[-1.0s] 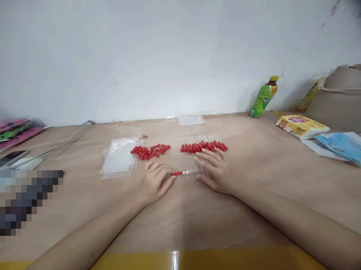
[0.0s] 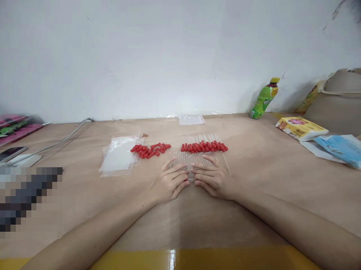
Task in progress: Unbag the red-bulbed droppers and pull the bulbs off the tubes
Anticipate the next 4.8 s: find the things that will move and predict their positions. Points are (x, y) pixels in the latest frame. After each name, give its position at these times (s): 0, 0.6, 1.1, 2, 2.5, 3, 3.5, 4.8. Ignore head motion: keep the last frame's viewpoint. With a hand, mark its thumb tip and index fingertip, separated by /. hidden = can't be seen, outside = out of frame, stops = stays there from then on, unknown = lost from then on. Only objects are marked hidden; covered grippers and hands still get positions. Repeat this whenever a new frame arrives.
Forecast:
red rubber bulb: hidden (179, 175) (172, 161) (162, 138) (162, 138) (162, 138) (177, 134) hidden
clear dropper tube: (192, 180) (195, 177) (199, 166) (207, 160) (201, 163) hidden hidden hidden
left hand: (188, 181)/(190, 179) (179, 180)/(182, 179) (154, 150)/(158, 144) (168, 156)/(169, 152) (196, 186)/(198, 163) (196, 181)/(196, 163) (177, 134)/(176, 132) (158, 143)/(159, 144)
right hand: (197, 181)/(191, 179) (205, 180)/(198, 176) (210, 170)/(201, 162) (212, 162)/(209, 162) (203, 165)/(201, 161) (199, 177)/(197, 163) (200, 177)/(197, 164) (202, 173)/(200, 165)

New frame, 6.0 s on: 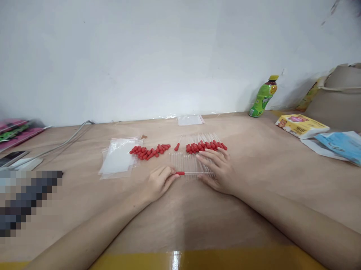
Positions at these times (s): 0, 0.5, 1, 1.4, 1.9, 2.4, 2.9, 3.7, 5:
red rubber bulb: (180, 173) (182, 175) (184, 177) (180, 176) (175, 176) (170, 176) (146, 147) hidden hidden
clear dropper tube: (195, 173) (193, 175) (192, 177) (191, 178) (192, 180) (200, 171) (207, 162) (200, 160) hidden
left hand: (176, 175)/(175, 175) (180, 179)/(179, 179) (188, 178)/(191, 173) (187, 180)/(189, 178) (186, 181)/(188, 180) (172, 174)/(175, 173) (149, 148)/(150, 142) (182, 176)/(183, 162) (188, 175)/(190, 159)
right hand: (201, 175)/(198, 157) (196, 177)/(192, 171) (193, 178)/(190, 171) (195, 180)/(189, 177) (197, 181)/(191, 178) (208, 174)/(202, 171) (209, 166)/(203, 161) (207, 163)/(204, 162) (202, 187)/(193, 166)

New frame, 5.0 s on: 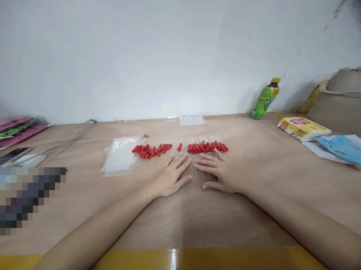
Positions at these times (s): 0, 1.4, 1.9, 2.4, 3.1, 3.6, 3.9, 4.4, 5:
red rubber bulb: (180, 147) (177, 161) (186, 172) (189, 176) (189, 180) (188, 181) (191, 182) (188, 183) (187, 184)
clear dropper tube: (182, 140) (191, 152) (196, 173) (195, 176) (194, 181) (194, 181) stops
left hand: (190, 175)/(192, 159) (174, 164)/(173, 164) (182, 176)/(183, 173) (189, 180)/(192, 175) (190, 182)/(191, 182) (190, 183)/(192, 181) (192, 183)/(194, 178) (190, 182)/(191, 182) (189, 184)/(189, 185)
right hand: (203, 187)/(195, 166) (202, 171)/(201, 150) (199, 174)/(194, 171) (197, 180)/(192, 173) (199, 183)/(193, 180) (199, 184)/(194, 179) (198, 182)/(193, 180) (198, 184)/(194, 179) (209, 186)/(196, 181)

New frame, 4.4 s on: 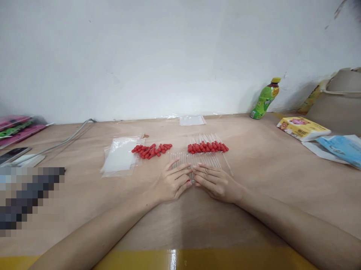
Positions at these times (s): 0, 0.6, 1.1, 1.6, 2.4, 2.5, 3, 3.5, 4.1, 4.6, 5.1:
red rubber bulb: (188, 183) (188, 184) (164, 163) (146, 147) hidden hidden hidden hidden hidden hidden hidden
clear dropper tube: (194, 183) (194, 184) (205, 161) (208, 159) (203, 160) (201, 161) hidden hidden hidden hidden hidden
red rubber bulb: hidden hidden hidden hidden (190, 148) (190, 148) (190, 148) (190, 147) (183, 156) (177, 166) (181, 171)
clear dropper tube: hidden hidden hidden hidden hidden hidden hidden hidden hidden (188, 153) (195, 171)
left hand: (190, 182)/(191, 182) (189, 185)/(189, 185) (157, 150)/(162, 147) (147, 144)/(150, 144) (174, 165)/(178, 155) (183, 175)/(187, 159) (185, 178)/(188, 162) (191, 149)/(187, 148) (190, 143)/(186, 148) (176, 169)/(172, 169) (179, 172)/(177, 171)
right hand: (198, 185)/(194, 179) (209, 186)/(197, 182) (212, 165)/(207, 159) (215, 163)/(211, 163) (208, 163)/(204, 161) (205, 164)/(203, 161) (196, 176)/(198, 163) (202, 180)/(199, 164) (200, 177)/(197, 161) (203, 170)/(203, 150) (199, 182)/(194, 165)

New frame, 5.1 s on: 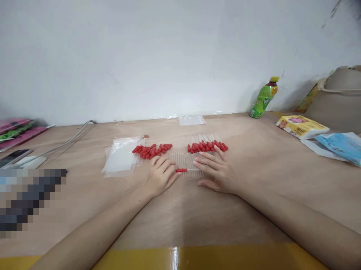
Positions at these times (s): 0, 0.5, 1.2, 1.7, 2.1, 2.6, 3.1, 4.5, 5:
red rubber bulb: (181, 170) (185, 174) (187, 176) (185, 179) (153, 147) (148, 149) hidden hidden hidden
clear dropper tube: (195, 170) (193, 174) (193, 176) (194, 179) (210, 154) (216, 158) hidden hidden hidden
red rubber bulb: hidden hidden hidden hidden hidden (189, 149) (189, 149) (181, 170) (184, 173)
left hand: (179, 172)/(177, 171) (187, 178)/(189, 170) (187, 177)/(192, 175) (182, 178)/(186, 176) (153, 147)/(157, 144) (153, 148)/(152, 146) (176, 161)/(176, 159) (175, 170)/(177, 169) (187, 179)/(189, 169)
right hand: (199, 181)/(194, 165) (198, 174)/(192, 170) (198, 178)/(191, 174) (206, 178)/(197, 174) (216, 160)/(212, 155) (221, 159)/(216, 157) (208, 167)/(210, 158) (203, 176)/(197, 160) (200, 177)/(194, 171)

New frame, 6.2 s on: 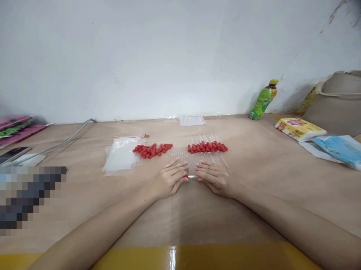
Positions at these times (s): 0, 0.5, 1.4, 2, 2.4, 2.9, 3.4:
red rubber bulb: (186, 176) (169, 165) (156, 144) hidden hidden hidden hidden
clear dropper tube: (193, 177) (211, 164) (205, 160) hidden hidden hidden hidden
red-bulbed dropper: hidden hidden hidden hidden (190, 145) (183, 160) (190, 172)
left hand: (187, 179)/(189, 176) (171, 166)/(174, 164) (161, 143)/(160, 146) (197, 147)/(190, 148) (193, 144)/(189, 149) (174, 167)/(172, 168) (180, 176)/(182, 172)
right hand: (201, 180)/(195, 175) (214, 167)/(207, 162) (209, 162)/(205, 161) (200, 169)/(203, 161) (208, 162)/(208, 163) (205, 171)/(203, 152) (201, 176)/(195, 169)

